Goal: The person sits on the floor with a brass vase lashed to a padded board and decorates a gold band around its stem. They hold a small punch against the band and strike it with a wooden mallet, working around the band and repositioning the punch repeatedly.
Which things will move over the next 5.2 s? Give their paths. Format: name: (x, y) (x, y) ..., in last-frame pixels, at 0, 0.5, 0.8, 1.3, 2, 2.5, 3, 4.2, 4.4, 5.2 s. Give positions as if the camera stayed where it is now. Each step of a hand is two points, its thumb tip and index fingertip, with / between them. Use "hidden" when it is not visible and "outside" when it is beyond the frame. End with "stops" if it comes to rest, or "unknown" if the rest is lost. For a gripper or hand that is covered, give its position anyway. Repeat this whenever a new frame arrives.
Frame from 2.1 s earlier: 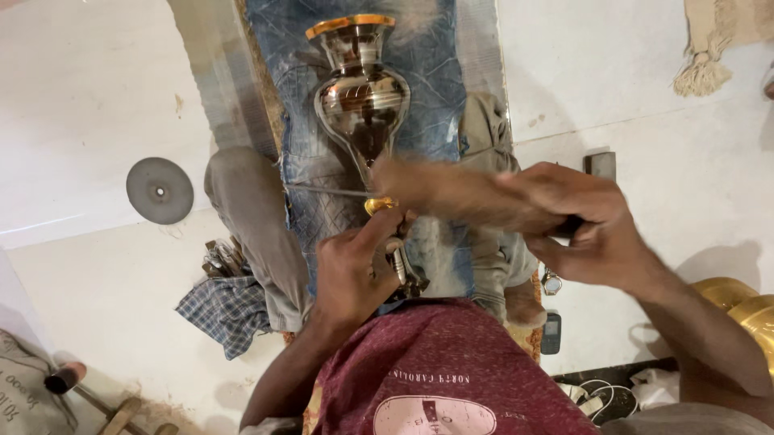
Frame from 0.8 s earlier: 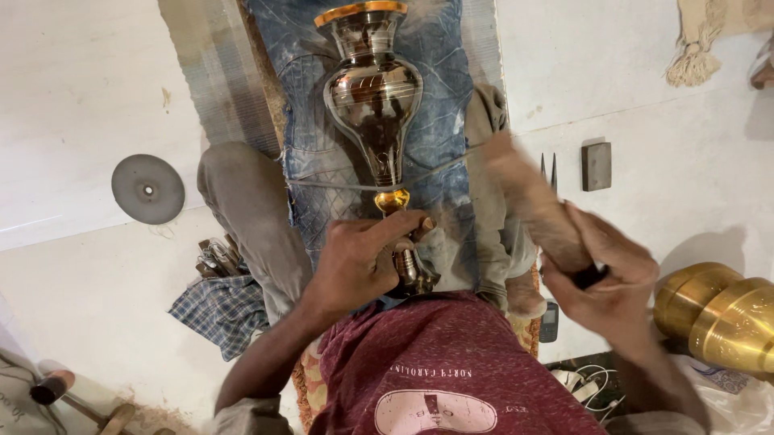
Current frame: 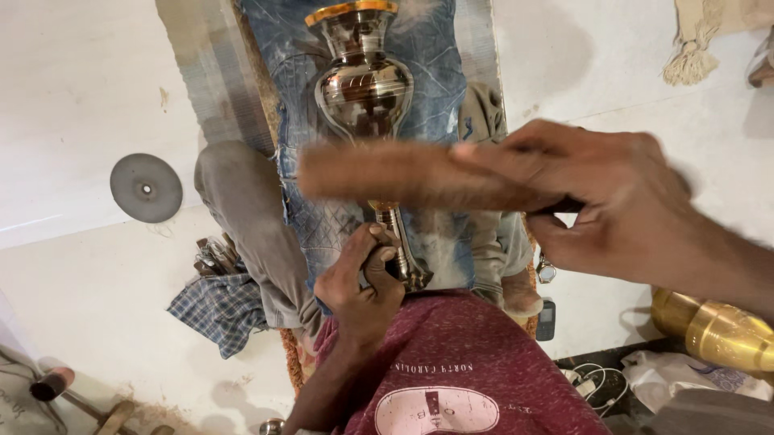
wooden mallet stick: (484, 176) (460, 172) (483, 174) (520, 202) (511, 209) (417, 189) (468, 203) (497, 208) (479, 219) (488, 172)
small metal punch: (383, 237) (392, 224) (399, 224) (383, 220) (355, 213) (372, 238) (386, 237) (381, 232) (379, 244) (360, 245)
left hand: (371, 245)/(376, 224) (379, 247)/(381, 211) (392, 262)/(390, 214) (396, 266)/(398, 220) (371, 223)/(362, 191) (358, 246)/(363, 224) (370, 249)/(381, 229) (365, 245)/(380, 225) (365, 240)/(380, 227) (356, 251)/(356, 241)
right hand: (532, 202)/(466, 156) (525, 207)/(492, 151) (537, 206)/(515, 155) (541, 212)/(496, 184) (492, 250)/(519, 197) (475, 233)/(448, 184) (513, 227)/(451, 187) (523, 261)/(515, 197) (529, 244)/(488, 194) (501, 214)/(412, 183)

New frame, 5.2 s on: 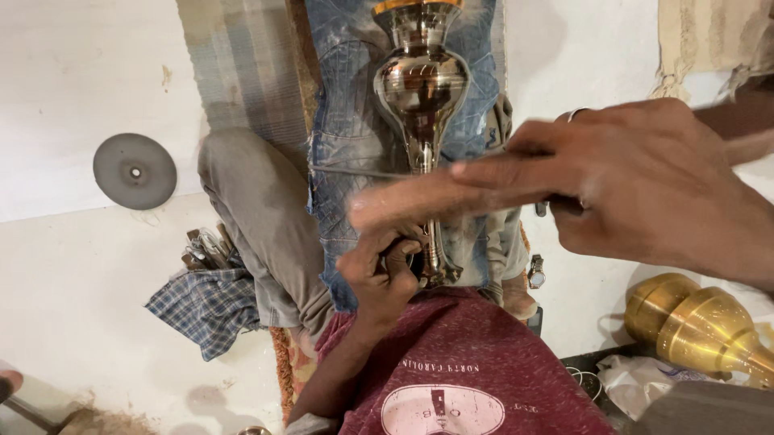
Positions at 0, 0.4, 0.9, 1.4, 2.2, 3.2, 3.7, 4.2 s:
wooden mallet stick: (556, 163) (445, 308) (512, 234) (526, 219) (539, 158) (570, 151) (547, 235) (530, 275)
small metal punch: (408, 233) (370, 218) (436, 195) (457, 200) (440, 191) (462, 191) (478, 206) (472, 236)
left hand: (401, 239)/(405, 229) (379, 227)/(368, 198) (432, 201)/(440, 182) (424, 212)/(465, 185) (420, 199)/(444, 179) (427, 223)/(462, 173) (429, 213)/(482, 197) (437, 218)/(484, 232)
right hand: (561, 204)/(480, 170) (465, 296)/(459, 273) (475, 271)/(475, 250) (532, 264)/(547, 210) (583, 213)/(557, 155) (560, 227)/(580, 164) (553, 280)/(575, 226) (530, 300)/(551, 274)

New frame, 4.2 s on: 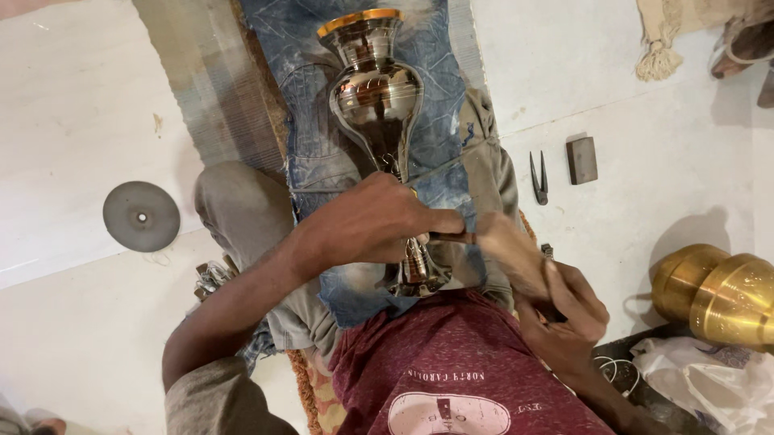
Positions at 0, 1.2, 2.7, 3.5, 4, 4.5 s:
wooden mallet stick: (522, 268) (484, 166) (509, 204) (547, 281) (515, 258) (479, 159)
small metal punch: (450, 237) (393, 212) (428, 214) (432, 244) (409, 238) (383, 228)
left hand: (414, 223)/(461, 231) (376, 220)/(389, 207) (400, 237)/(431, 197) (400, 234)/(435, 238) (389, 244)/(417, 236) (370, 231)/(384, 224)
right hand: (527, 294)/(542, 265) (543, 225)/(489, 160) (560, 250)/(550, 195) (552, 296)/(564, 270) (561, 280)/(556, 250) (535, 220)/(481, 147)

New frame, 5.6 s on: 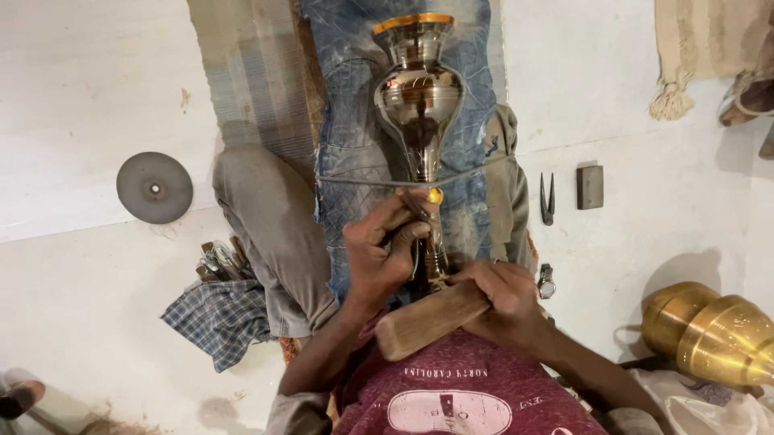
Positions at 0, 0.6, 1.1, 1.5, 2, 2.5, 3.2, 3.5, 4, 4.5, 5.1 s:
wooden mallet stick: (445, 314) (540, 181) (577, 206) (548, 257) (584, 253) (562, 194) (497, 160) (550, 159) (556, 241) (539, 289) (443, 312)
small metal punch: (415, 207) (453, 207) (466, 216) (474, 238) (455, 238) (413, 225) (434, 218) (450, 221) (462, 227) (471, 257) (369, 218)
left hand: (424, 219)/(424, 192) (427, 233)/(455, 190) (424, 239)/(461, 208) (432, 238)/(474, 231) (426, 234)/(462, 229) (408, 232)/(419, 222) (426, 227)/(435, 210) (427, 239)/(449, 214) (432, 250)/(462, 224) (433, 242)/(472, 254) (386, 228)/(369, 203)
right hand: (455, 297)/(462, 283) (547, 238)/(562, 177) (579, 265)/(571, 218) (557, 296)/(584, 250) (570, 293)/(588, 253) (562, 219)/(496, 165) (541, 215)/(523, 143) (574, 221)/(570, 164) (568, 283)/(572, 228) (543, 307)/(559, 291) (452, 291)/(471, 267)

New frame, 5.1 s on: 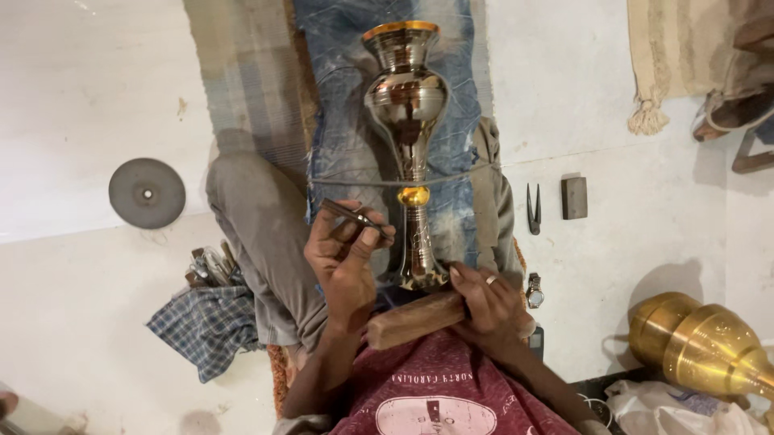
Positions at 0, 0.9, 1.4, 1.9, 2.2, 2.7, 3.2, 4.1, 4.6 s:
wooden mallet stick: (429, 317) (444, 321) (519, 205) (428, 146) (521, 129) (459, 137) (521, 204) (475, 173) (454, 113)
small metal punch: (356, 217) (381, 197) (390, 196) (392, 198) (395, 201) (413, 195) (437, 206) (388, 200) (384, 199)
left hand: (372, 227)/(355, 203) (394, 206)/(380, 183) (393, 209)/(386, 179) (387, 207)/(386, 186) (393, 207)/(395, 201) (402, 205)/(415, 189) (415, 224)/(440, 203) (380, 210)/(389, 183) (375, 214)/(383, 200)
right hand: (439, 296)/(457, 271) (440, 297)/(449, 272) (495, 241)/(508, 199) (513, 187)/(453, 128) (530, 159)/(436, 114) (547, 182)/(475, 128) (561, 247)/(558, 186) (507, 227)/(501, 168) (508, 152)/(414, 103)

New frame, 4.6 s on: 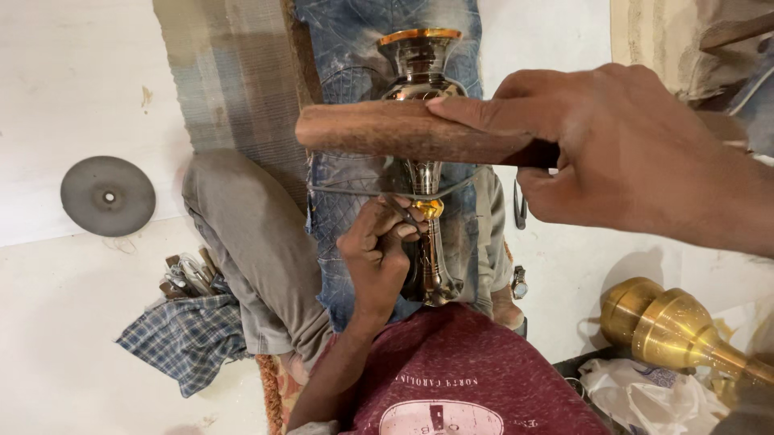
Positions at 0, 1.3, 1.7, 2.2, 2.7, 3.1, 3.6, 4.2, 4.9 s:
wooden mallet stick: (496, 135) (554, 170) (564, 192) (538, 194) (552, 242) (534, 265) (461, 188) (542, 160) (569, 161)
small metal punch: (404, 214) (415, 229) (423, 226) (449, 219) (466, 241) (452, 227) (402, 228) (410, 235) (412, 242)
left hand: (393, 229)/(405, 216) (410, 241)/(412, 220) (415, 244)/(424, 220) (428, 233)/(451, 208) (428, 253)/(468, 239) (435, 225)/(460, 222) (400, 236)/(409, 220) (404, 242)/(412, 232) (413, 245)/(418, 244)
right hand: (552, 178)/(453, 123) (569, 212)/(457, 176) (595, 215)/(508, 174) (578, 225)/(547, 170) (558, 272)/(571, 229) (527, 289)/(554, 259) (517, 232)/(498, 178) (555, 202)/(447, 143) (567, 211)/(461, 161)

